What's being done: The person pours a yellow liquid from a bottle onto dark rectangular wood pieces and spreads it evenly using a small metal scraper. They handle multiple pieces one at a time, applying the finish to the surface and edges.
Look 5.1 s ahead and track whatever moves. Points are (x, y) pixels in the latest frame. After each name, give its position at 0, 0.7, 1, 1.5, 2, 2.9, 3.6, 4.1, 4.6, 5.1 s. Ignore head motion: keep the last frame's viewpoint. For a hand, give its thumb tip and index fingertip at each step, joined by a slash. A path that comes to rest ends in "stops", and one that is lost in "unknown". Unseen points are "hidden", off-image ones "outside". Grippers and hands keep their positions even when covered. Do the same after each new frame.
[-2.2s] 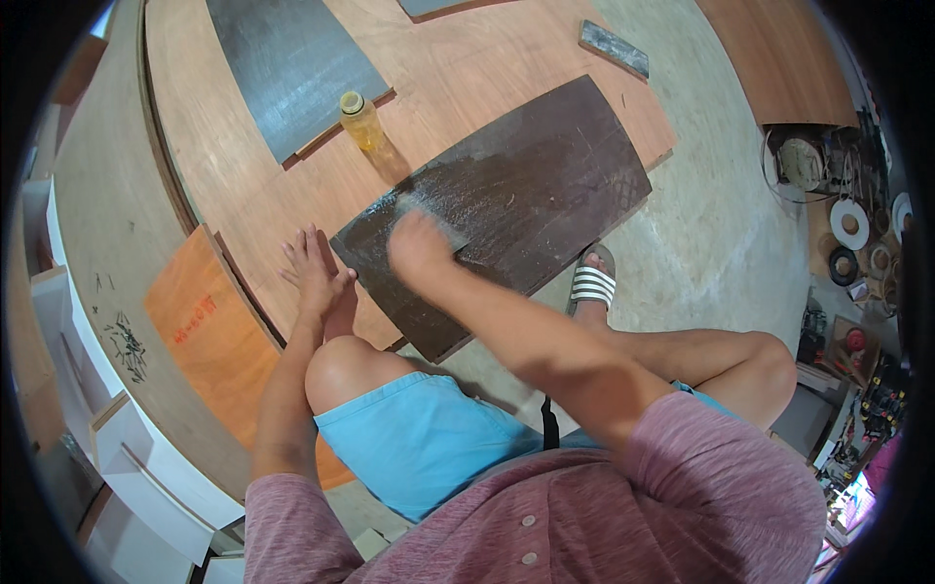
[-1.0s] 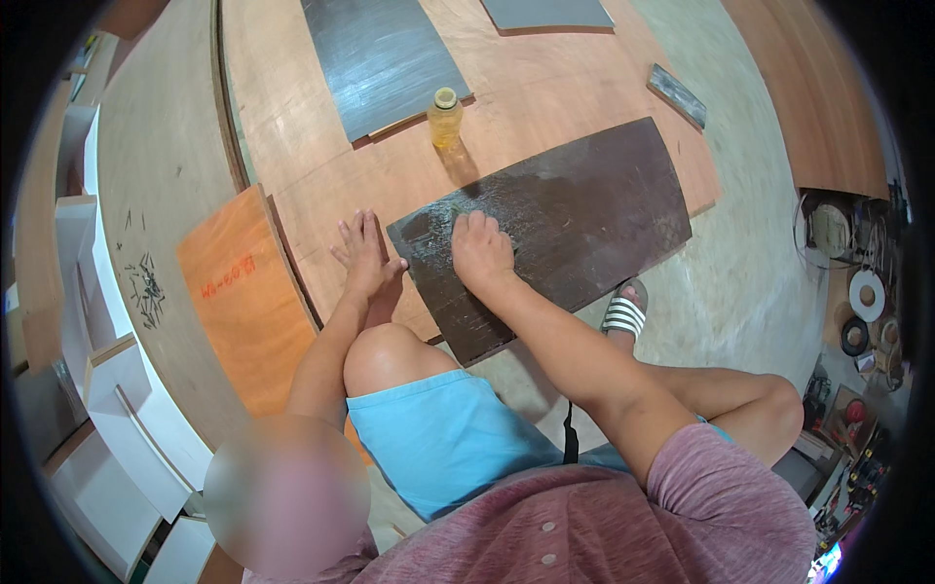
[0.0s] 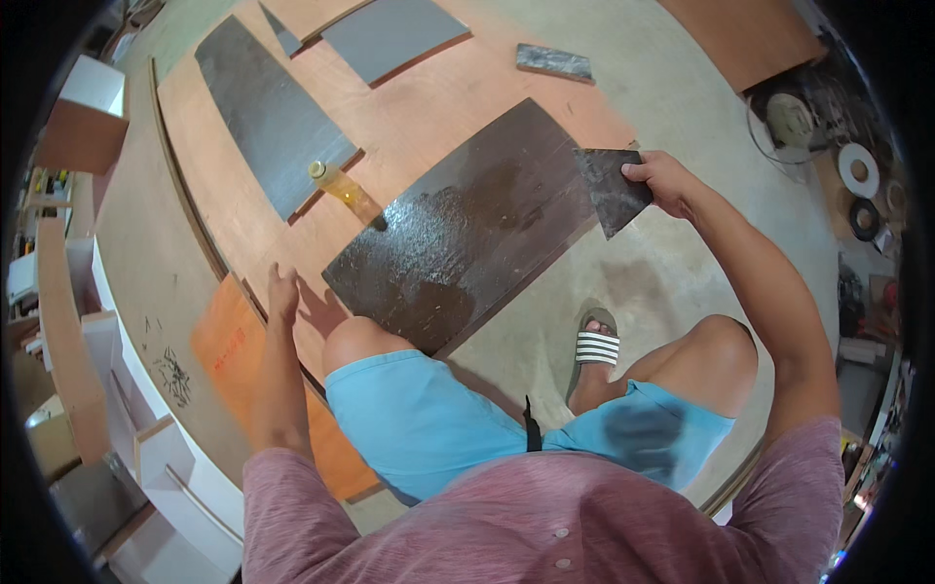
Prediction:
clear plastic bottle of yellow liquid: (335, 182) (335, 182) (335, 182) (327, 201) (314, 309) (312, 303) (315, 322) (318, 324) (323, 302) (320, 288)
small flat metal scraper: (611, 187) (522, 169) (520, 169) (522, 166) stops
left hand: (290, 269)/(276, 261) (329, 259)/(320, 270) (343, 223)/(298, 230) (342, 209)/(312, 205) (316, 341)/(301, 334) (307, 331)/(293, 318) (331, 309)/(315, 322) (331, 314)/(313, 325) (322, 325)/(308, 302) (314, 308)/(303, 283)
right hand: (622, 166)/(611, 162) (532, 157)/(530, 158) (532, 159)/(530, 161) (535, 155)/(533, 157) (533, 150)/(529, 153) stops

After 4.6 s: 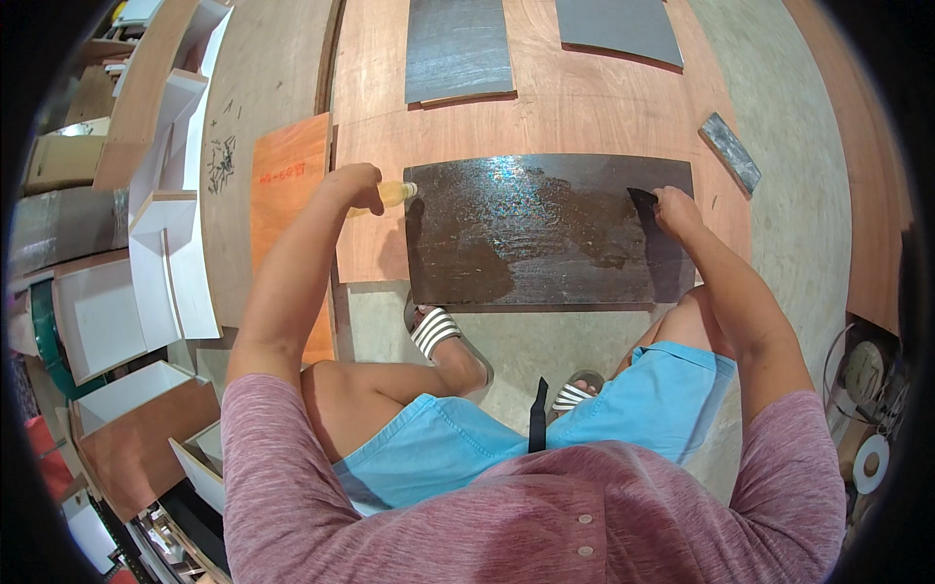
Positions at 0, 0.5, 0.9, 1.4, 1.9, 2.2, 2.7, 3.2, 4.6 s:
clear plastic bottle of yellow liquid: (387, 194) (393, 181) (390, 167) (387, 172) (387, 173) (387, 172) (387, 171) (381, 156) (381, 158)
left hand: (373, 212)/(375, 183) (376, 193)/(382, 165) (382, 175)/(383, 142) (375, 186)/(378, 148) (376, 186)/(379, 150) (379, 185)/(378, 150) (378, 184)/(378, 148) (371, 162)/(362, 141) (377, 165)/(361, 146)

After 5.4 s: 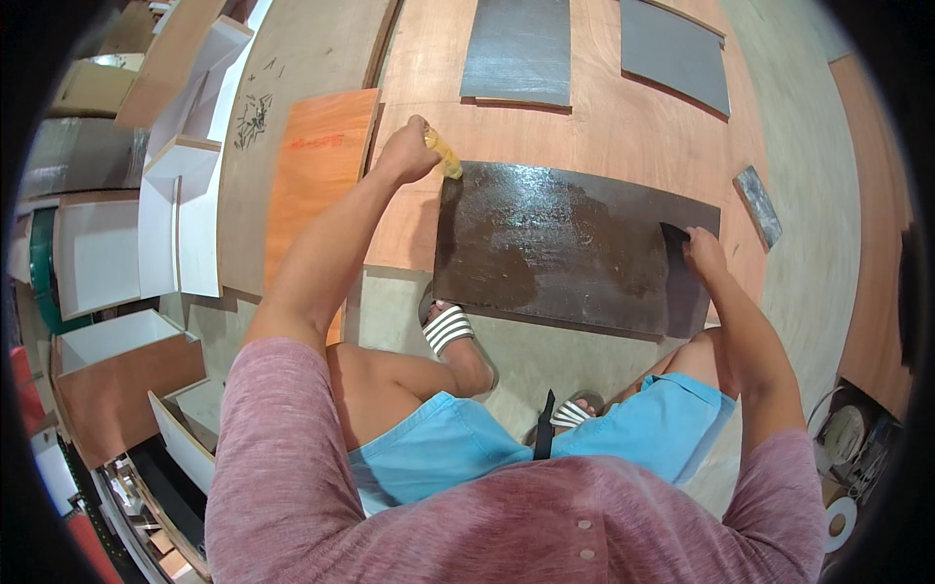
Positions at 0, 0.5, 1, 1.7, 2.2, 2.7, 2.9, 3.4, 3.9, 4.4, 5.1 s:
clear plastic bottle of yellow liquid: (443, 153) (444, 160) (428, 144) (390, 160) (409, 154) (425, 154) (427, 153) (427, 155) (426, 150) (434, 153) (442, 147)
small flat metal scraper: (673, 241) (675, 240) (604, 189) (518, 206) (486, 197) (524, 277) (473, 266) (517, 296) (484, 288) (498, 283) (532, 315)
left hand: (433, 152)/(420, 128) (434, 152)/(423, 134) (411, 138)/(404, 128) (369, 154)/(368, 154) (391, 144)/(386, 147) (411, 142)/(403, 145) (414, 142)/(404, 142) (413, 142)/(402, 140) (408, 139)/(406, 138) (420, 140)/(415, 139) (430, 132)/(426, 133)
right hand: (687, 242)/(687, 235) (687, 243)/(686, 233) (610, 196)/(609, 183) (526, 199)/(515, 188) (501, 210)/(500, 203) (542, 280)/(535, 274) (489, 277)/(480, 271) (531, 296)/(531, 294) (499, 298)/(500, 291) (516, 303)/(512, 296) (538, 324)/(537, 302)

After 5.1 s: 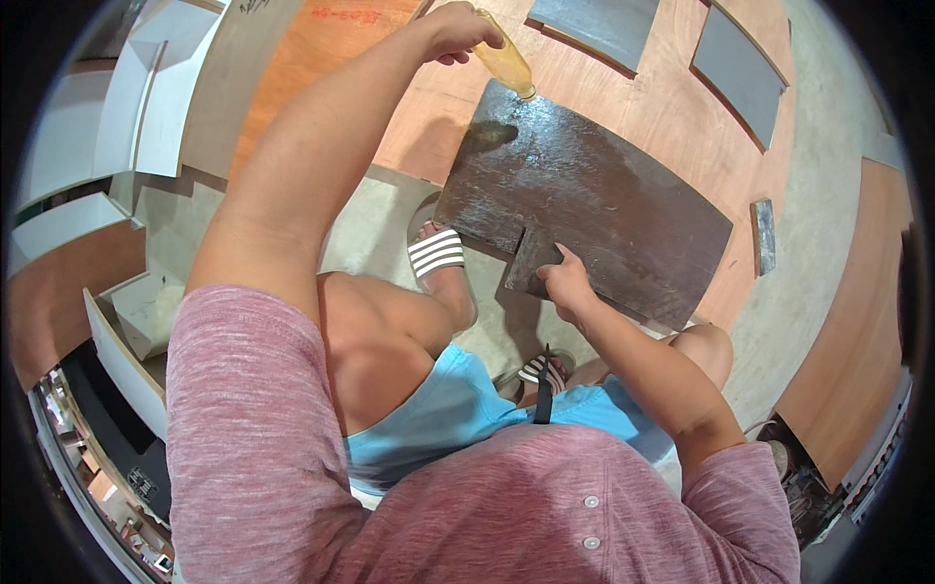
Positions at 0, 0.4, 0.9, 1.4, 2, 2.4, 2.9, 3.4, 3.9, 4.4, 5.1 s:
clear plastic bottle of yellow liquid: (503, 58) (496, 61) (504, 66) (528, 83) (587, 130) (605, 118) (650, 147) (648, 122) (657, 22) outside outside
small flat metal scraper: (532, 260) (522, 274) (528, 266) (570, 212) (676, 227) (689, 211) (702, 208) (707, 205) (689, 176) (699, 184) (687, 177)
left hand: (498, 38)/(488, 39) (491, 43)/(474, 37) (500, 49)/(486, 46) (526, 66)/(511, 51) (577, 113)/(567, 95) (589, 73)/(591, 97) (628, 108)/(623, 117) (626, 105)/(618, 107) (650, 97)/(670, 68) outside outside
right hand: (537, 271)/(538, 248) (530, 289)/(528, 264) (540, 281)/(541, 270) (578, 241)/(565, 223) (686, 246)/(680, 230) (695, 232)/(701, 213) (702, 225)/(701, 201) (724, 221)/(723, 205) (704, 187)/(703, 179) (714, 194)/(714, 189) (696, 185)/(695, 175)

